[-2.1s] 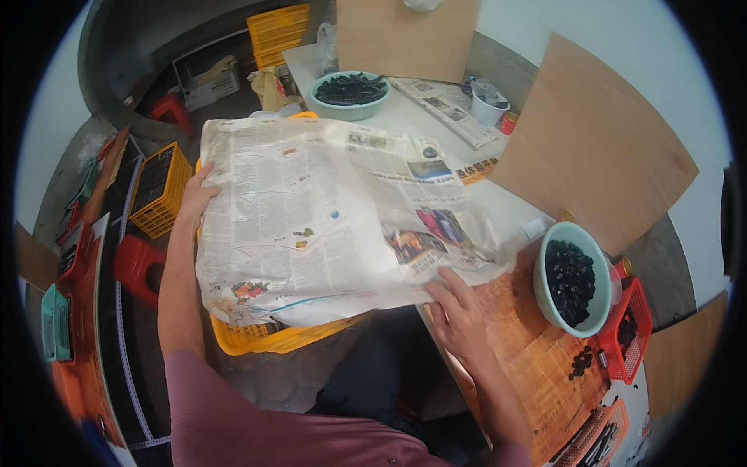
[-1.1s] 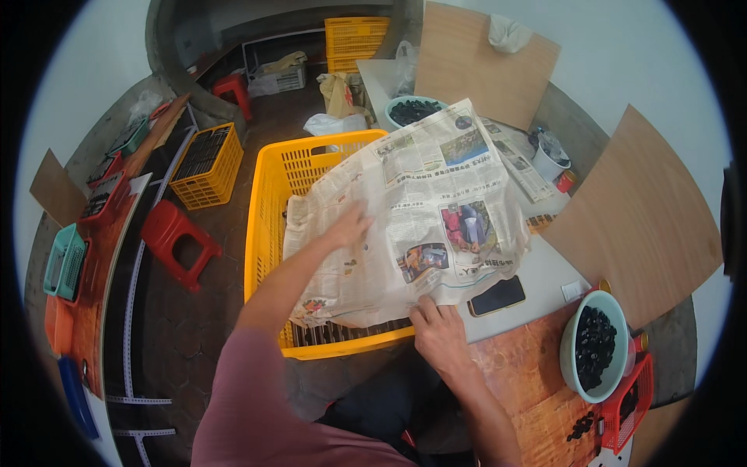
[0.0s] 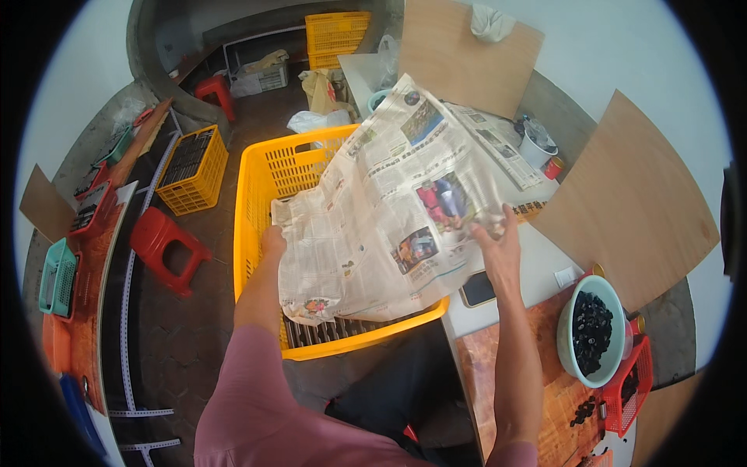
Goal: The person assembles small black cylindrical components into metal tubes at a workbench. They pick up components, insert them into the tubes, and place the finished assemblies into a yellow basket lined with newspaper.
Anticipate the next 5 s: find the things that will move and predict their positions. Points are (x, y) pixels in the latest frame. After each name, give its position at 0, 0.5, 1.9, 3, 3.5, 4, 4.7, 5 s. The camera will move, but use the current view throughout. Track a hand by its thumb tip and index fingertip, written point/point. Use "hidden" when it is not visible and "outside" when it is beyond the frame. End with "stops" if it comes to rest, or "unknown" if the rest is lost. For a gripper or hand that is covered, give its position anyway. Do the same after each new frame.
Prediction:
large newspaper sheet: (379, 216) (374, 220) (371, 246) (377, 247) (377, 248) (377, 247) (374, 242) (367, 232)
left hand: (278, 239)/(280, 229) (352, 214)/(345, 203) (375, 216)/(368, 202) (375, 229)/(371, 212) (379, 230)/(375, 213) (377, 228)/(372, 212) (376, 226)/(371, 210) (361, 202)/(354, 188)
right hand: (477, 232)/(502, 209) (466, 261)/(471, 230) (450, 307)/(457, 283) (426, 264)/(428, 237) (407, 236)/(422, 205) (454, 244)/(455, 227) (418, 262)/(434, 228) (413, 265)/(433, 237)

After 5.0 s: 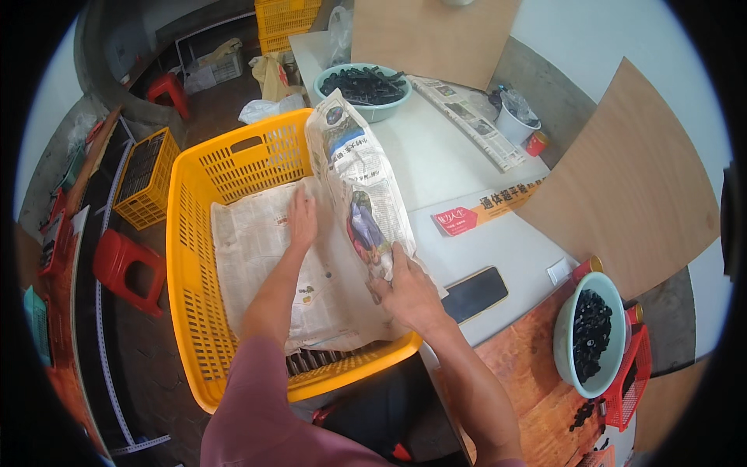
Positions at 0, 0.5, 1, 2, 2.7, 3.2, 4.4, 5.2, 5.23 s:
large newspaper sheet: (327, 239) (328, 248) (334, 242) (322, 269) (315, 262) (311, 266) (315, 256) stops
left hand: (319, 201)/(311, 184) (345, 145)/(345, 151) (348, 129)/(330, 129) (293, 237)/(287, 219) (256, 346)/(257, 342) (247, 363)/(246, 359) (307, 355)/(326, 332) (321, 341)/(320, 306) (321, 341)/(320, 305)
right hand: (382, 282)/(404, 244) (384, 283)/(402, 259) (391, 291)/(396, 280) (391, 278)/(403, 276) (389, 278)/(404, 274) (390, 276)/(406, 270) (394, 274)/(406, 267) (417, 270)/(416, 260) (416, 269)/(414, 256)

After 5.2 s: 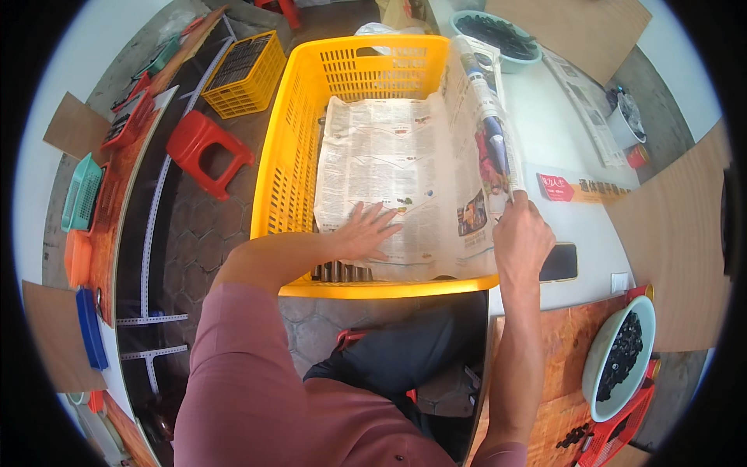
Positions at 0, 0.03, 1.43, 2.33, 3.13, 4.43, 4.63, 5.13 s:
left hand: (387, 258)/(398, 224) (387, 259)/(398, 224) (439, 187)/(437, 159) (440, 187)/(436, 160) (437, 186)/(435, 158) (362, 204)/(361, 195) (358, 240)/(357, 231) (346, 252)/(349, 246)
right hand: (515, 211)/(517, 202) (515, 210)/(517, 198) (476, 227)/(478, 209) (472, 242)/(475, 218) (493, 257)/(512, 226) (505, 303)/(523, 278) (492, 307)/(497, 288) (481, 194)/(482, 162)

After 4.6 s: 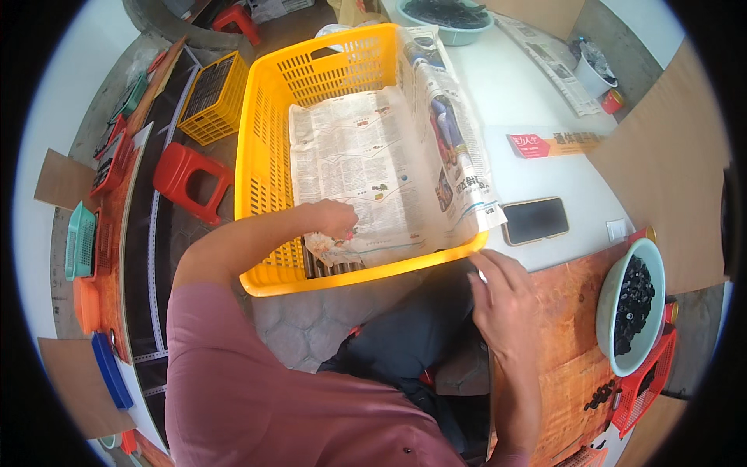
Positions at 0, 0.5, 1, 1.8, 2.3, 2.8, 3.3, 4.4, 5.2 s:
large newspaper sheet: (397, 163) (384, 166) (375, 170) (386, 165) (390, 153) (391, 153) (391, 139) stops
left hand: (346, 236)/(343, 227) (336, 249)/(338, 243) (318, 270)/(329, 255) (327, 245)/(325, 242) (412, 206)/(415, 169) (416, 205)/(417, 167) (386, 174)/(394, 146) (426, 39)/(443, 18) (543, 415)/(539, 409)
right hand: (478, 273)/(479, 253) (451, 165)/(446, 133) (457, 176)/(451, 135) (458, 172)/(453, 138) (458, 187)/(457, 153) (469, 211)/(459, 166) (481, 367)/(500, 345) outside (513, 418)/(526, 406)

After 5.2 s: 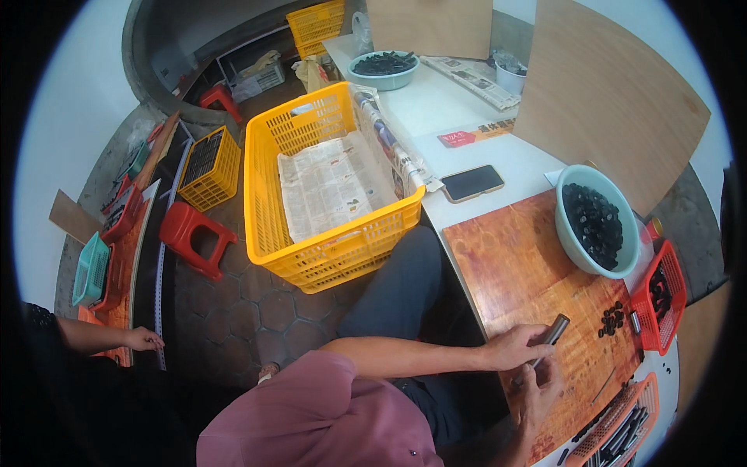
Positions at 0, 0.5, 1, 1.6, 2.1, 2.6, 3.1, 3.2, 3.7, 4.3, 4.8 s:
metal tube: (549, 340) (519, 323) (535, 311) (537, 308) (522, 302) (480, 227) (450, 217) (451, 216) (512, 263) (530, 288) (530, 290)
left hand: (551, 349)/(547, 349) (531, 303)/(539, 315) (546, 292)/(554, 303) (546, 288)/(554, 297) (537, 296)/(543, 298) (484, 233)/(485, 220) (460, 214)/(464, 207) (460, 210)/(463, 206) (518, 244)/(528, 250) (533, 274)/(545, 275) (533, 275)/(544, 275)
right hand: (525, 368)/(534, 355) (527, 367)/(532, 360) (544, 363)/(548, 359) (595, 301)/(617, 300) (567, 395)/(593, 390) (549, 429)/(569, 430) (544, 412)/(570, 417) (544, 409)/(569, 414) (572, 360)/(593, 351) (562, 324)/(571, 317) (562, 323)/(568, 316)

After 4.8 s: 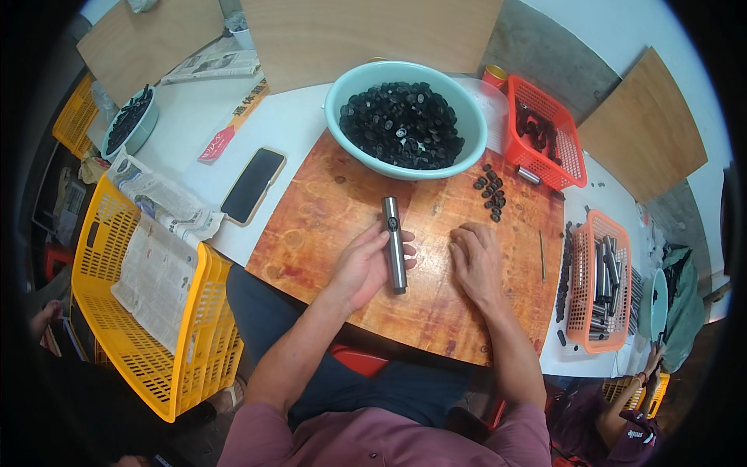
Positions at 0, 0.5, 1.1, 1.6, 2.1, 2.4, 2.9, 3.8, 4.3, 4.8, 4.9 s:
metal tube: (394, 244) (394, 243) (390, 242) (352, 228) (240, 178) (213, 167) (253, 188) (259, 197) (262, 199) (250, 180) (249, 182)
black smartphone: (252, 184) (252, 184) (252, 184) (252, 184) (259, 161) (233, 161) (258, 178) (258, 178) (258, 178) hidden hidden
left hand: (385, 231)/(399, 216) (384, 218)/(399, 218) (381, 220)/(398, 215) (373, 216)/(368, 205) (255, 183)/(236, 170) (225, 175)/(210, 166) (274, 194)/(261, 194) (276, 208)/(265, 207) (277, 211)/(265, 209) (274, 185)/(267, 180) (281, 188)/(275, 176)
right hand: (456, 244)/(458, 234) (462, 244)/(461, 233) (433, 301)/(440, 267) (412, 352)/(417, 311) (409, 349)/(414, 310) (406, 349)/(411, 311) (511, 328)/(537, 310) (521, 331)/(543, 312) (518, 330)/(539, 315) (517, 351)/(531, 338) (464, 382)/(471, 378)

